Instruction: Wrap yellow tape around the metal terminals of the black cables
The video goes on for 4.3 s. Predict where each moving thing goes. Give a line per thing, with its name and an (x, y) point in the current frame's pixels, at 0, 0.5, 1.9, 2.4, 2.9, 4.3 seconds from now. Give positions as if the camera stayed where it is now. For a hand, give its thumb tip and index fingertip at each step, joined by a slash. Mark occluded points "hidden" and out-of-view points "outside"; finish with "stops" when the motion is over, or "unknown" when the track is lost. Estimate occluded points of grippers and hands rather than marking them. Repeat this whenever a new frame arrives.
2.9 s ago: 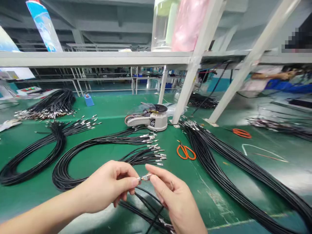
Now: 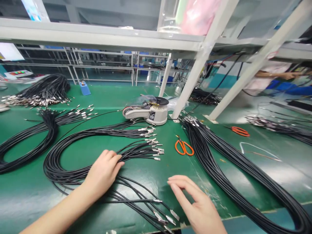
black cable with metal terminals: (125, 157) (133, 163) (174, 176) hidden hidden (174, 175)
piece of yellow tape: hidden hidden hidden (156, 106) (164, 112) (174, 176)
left hand: (120, 161)/(121, 160) (126, 164)/(125, 170) (171, 175)/(172, 178) unknown
right hand: (169, 186)/(166, 190) (174, 147)/(167, 148) (175, 133)/(176, 138) (157, 104)/(156, 105) (165, 111)/(164, 113) (174, 176)/(173, 184)

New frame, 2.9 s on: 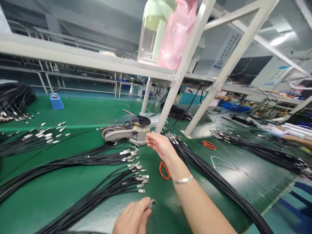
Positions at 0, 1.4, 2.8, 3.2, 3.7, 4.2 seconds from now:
black cable with metal terminals: hidden (158, 219) (153, 209) (153, 210) (153, 214) (155, 216)
piece of yellow tape: (147, 135) (157, 219) (152, 208) (150, 209) (150, 213) (153, 215)
right hand: (148, 133)/(147, 135) (160, 224)/outside (160, 218)/(157, 219) (160, 220)/(158, 228) (160, 223)/(159, 233) (161, 222)/outside

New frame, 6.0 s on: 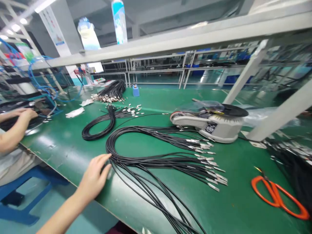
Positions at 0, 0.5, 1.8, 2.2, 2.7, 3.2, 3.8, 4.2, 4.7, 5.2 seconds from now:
black cable with metal terminals: (178, 229) outside stops
black cable with metal terminals: hidden hidden hidden (207, 162) (218, 160) (221, 167) (223, 167) (215, 172) (206, 177) (197, 182)
left hand: (110, 164)/(112, 154) (176, 176)/(181, 177) (173, 164)/(169, 161) (169, 152)/(166, 148) (172, 160)/(170, 153) (171, 156)/(170, 152) (182, 159)/(184, 164) (210, 193)/(216, 196) unknown

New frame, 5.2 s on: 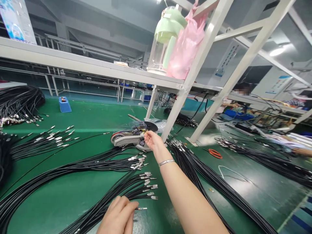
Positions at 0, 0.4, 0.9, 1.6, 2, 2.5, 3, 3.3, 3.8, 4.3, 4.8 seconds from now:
black cable with metal terminals: (140, 209) (140, 205) (143, 216) (142, 220) (142, 221) (144, 220) (140, 222) (138, 218) stops
piece of yellow tape: (145, 133) (152, 214) (147, 222) (142, 223) (142, 225) (141, 224) (141, 223) (139, 218) (137, 218) stops
left hand: (132, 210)/(140, 207) (135, 211)/(140, 207) (137, 220)/(143, 217) (131, 230)/(143, 230) (130, 232)/(142, 230) outside/(147, 224) (134, 227)/(138, 227) (133, 225)/(138, 225) (132, 225)/(135, 223) (135, 223)/outside (137, 223)/outside
right hand: (147, 127)/(145, 127) (151, 213)/(152, 222) (147, 224)/(147, 232) (141, 226)/outside (141, 227)/outside (142, 226)/outside (141, 227)/(140, 233) (145, 230)/(140, 219) (139, 226)/(138, 231) (141, 224)/(138, 230) (139, 223)/(136, 227)

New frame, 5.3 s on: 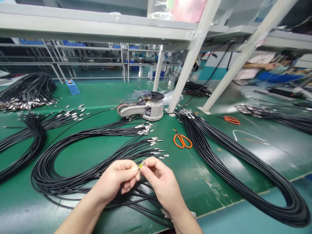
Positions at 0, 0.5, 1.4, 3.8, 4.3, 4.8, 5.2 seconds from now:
black cable with metal terminals: (140, 166) (146, 172) (148, 179) hidden hidden hidden hidden
black cable with metal terminals: hidden hidden hidden hidden hidden (169, 158) (173, 164)
piece of yellow tape: (141, 166) (145, 173) (153, 178) hidden hidden hidden (192, 214)
left hand: (141, 168)/(137, 180) (144, 173)/(141, 182) (128, 177)/(134, 170) unknown
right hand: (141, 166)/(142, 170) (150, 168)/(147, 165) (155, 173)/(156, 180) (154, 100)/(152, 102) (148, 98)/(147, 100) (158, 109)/(158, 112) (175, 170)/(173, 179)

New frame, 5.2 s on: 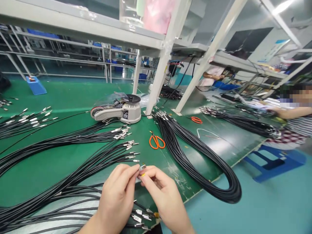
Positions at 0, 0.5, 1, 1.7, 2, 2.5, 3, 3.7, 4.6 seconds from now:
black cable with metal terminals: (142, 168) (141, 170) (141, 168) (138, 165) (137, 164) (139, 167) (137, 169) (139, 174) (147, 180)
piece of yellow tape: (143, 174) (141, 172) (141, 171) (138, 167) (138, 167) (139, 168) (137, 170) (138, 174) (147, 180)
left hand: (134, 175)/(142, 169) (131, 176)/(143, 174) (130, 176)/(144, 173) (130, 170)/(136, 166) (131, 171)/(137, 168) (132, 172)/(137, 171) (137, 170)/(136, 177) (139, 174)/(136, 186) (147, 182)/(149, 184)
right hand: (142, 175)/(140, 184) (139, 171)/(140, 182) (138, 172)/(140, 183) (138, 169)/(134, 176) (149, 171)/(143, 164) (140, 171)/(139, 176) (140, 170)/(138, 175) (140, 174)/(139, 183) (149, 176)/(151, 183)

